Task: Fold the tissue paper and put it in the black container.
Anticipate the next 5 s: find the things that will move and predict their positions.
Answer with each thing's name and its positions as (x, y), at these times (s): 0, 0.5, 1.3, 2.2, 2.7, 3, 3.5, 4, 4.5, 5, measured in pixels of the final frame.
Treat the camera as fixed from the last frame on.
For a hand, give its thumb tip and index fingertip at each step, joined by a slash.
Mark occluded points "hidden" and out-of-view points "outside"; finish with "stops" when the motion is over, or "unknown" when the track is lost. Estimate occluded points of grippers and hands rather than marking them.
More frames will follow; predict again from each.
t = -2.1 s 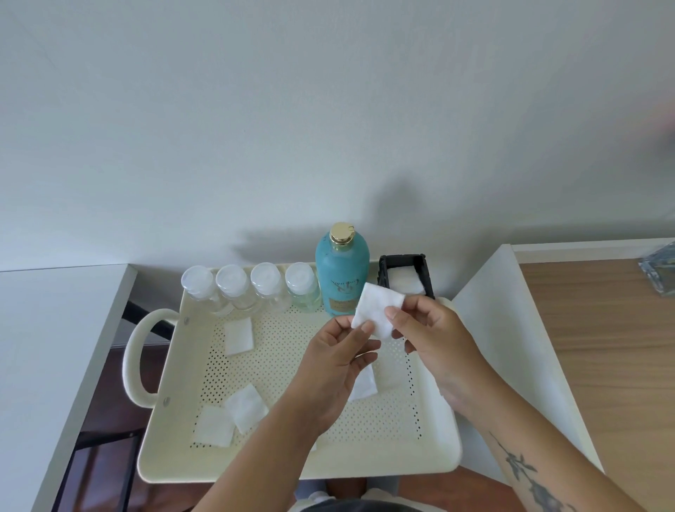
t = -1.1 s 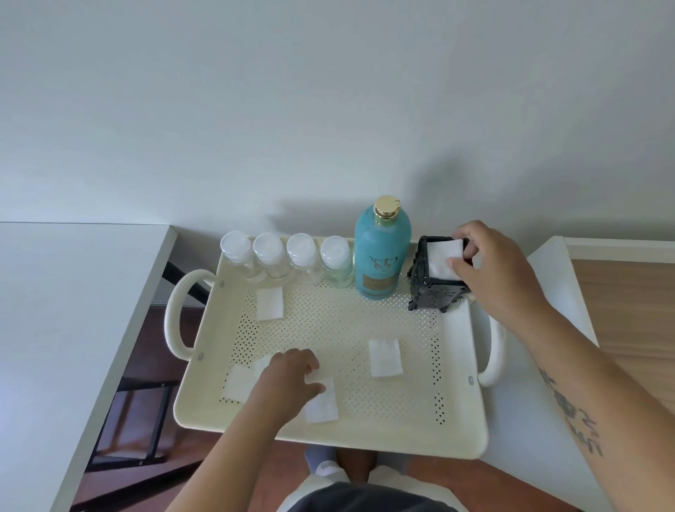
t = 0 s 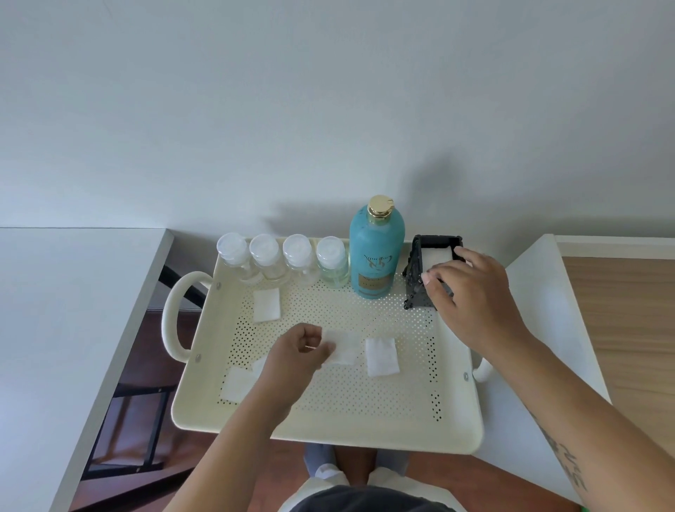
white square tissue: (339, 347) (391, 285) (444, 259) (439, 261) (440, 260) (443, 255) (443, 255) hidden hidden hidden
white square tissue: (381, 356) (381, 356) (381, 356) (381, 356) (385, 348) (393, 311) (418, 294) (440, 252) (437, 252) (438, 258)
left hand: (331, 343)/(329, 338) (384, 294)/(382, 291) (368, 325)/(362, 324) (380, 352)/(376, 333) (374, 341)/(373, 340) (385, 309)/(384, 308) (408, 287)/(409, 286) (313, 309)/(311, 307) (276, 319)/(259, 300) (293, 319)/(278, 302)
right hand: (431, 273)/(431, 281) (421, 284)/(419, 277) (460, 242)/(455, 243) (435, 286)/(438, 276) (436, 280)/(437, 279) (442, 276)/(442, 268) (430, 282)/(426, 280) (455, 238)/(458, 239) (438, 266)/(435, 261) (427, 277)/(429, 272)

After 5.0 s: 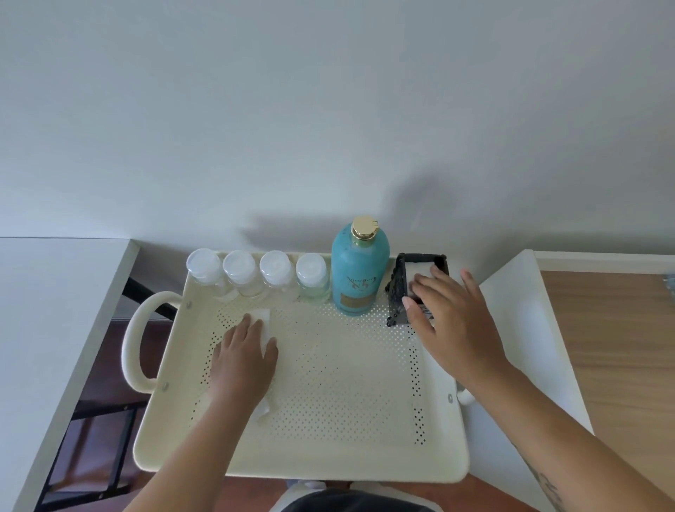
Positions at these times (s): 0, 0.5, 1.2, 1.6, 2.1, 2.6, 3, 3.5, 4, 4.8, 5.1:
white square tissue: (258, 324) (262, 327) (340, 341) (383, 363) (420, 295) (425, 279) (423, 279) (424, 278) (423, 280) (432, 280) hidden
white square tissue: (260, 406) (260, 406) (260, 406) (260, 406) (260, 406) (260, 406) (247, 407) (253, 409) (265, 391) (384, 330) (426, 273)
left hand: (271, 340)/(255, 320) (265, 328)/(246, 319) (343, 348)/(336, 338) (382, 361)/(371, 353) (307, 362)/(296, 359) (264, 396)/(247, 371) (263, 402)/(248, 374) (256, 390)/(247, 370) (257, 380)/(254, 378) (357, 334)/(353, 324) (265, 360)/(252, 349)
right hand: (412, 299)/(413, 292) (414, 304)/(412, 296) (389, 341)/(391, 332) (390, 340)/(390, 335) (434, 273)/(432, 267) (434, 267)/(432, 255) (416, 294)/(416, 291) (425, 294)/(420, 298) (418, 300)/(422, 296) (389, 323)/(388, 324) (434, 269)/(432, 268)

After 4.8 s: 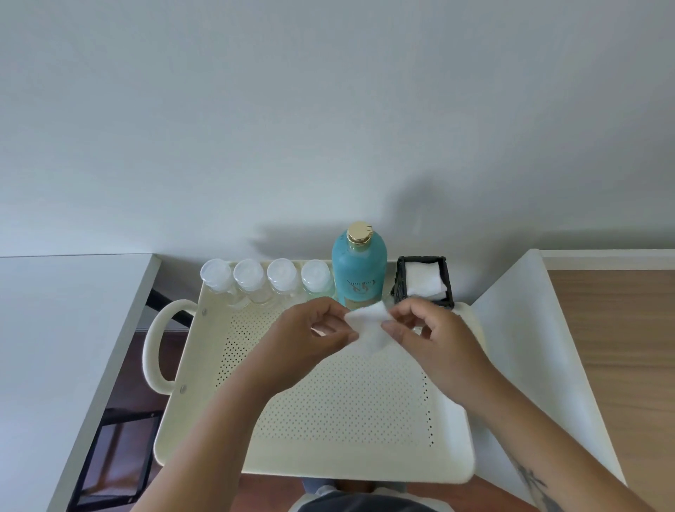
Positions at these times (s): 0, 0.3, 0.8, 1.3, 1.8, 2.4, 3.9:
white square tissue: (370, 325) (417, 272) (419, 277) (416, 280) (419, 278) (424, 282) hidden
white square tissue: (223, 419) (223, 419) (223, 419) (222, 418) (253, 381) (370, 321) (421, 279)
left hand: (355, 334)/(352, 325) (273, 363)/(261, 352) (237, 403)/(223, 383) (230, 411)/(218, 392) (258, 371)/(257, 376) (364, 313)/(362, 312) (312, 377)/(291, 342)
right hand: (385, 322)/(384, 323) (430, 269)/(429, 268) (429, 283)/(427, 273) (417, 296)/(417, 289) (419, 300)/(422, 288) (401, 322)/(403, 305) (406, 327)/(418, 286)

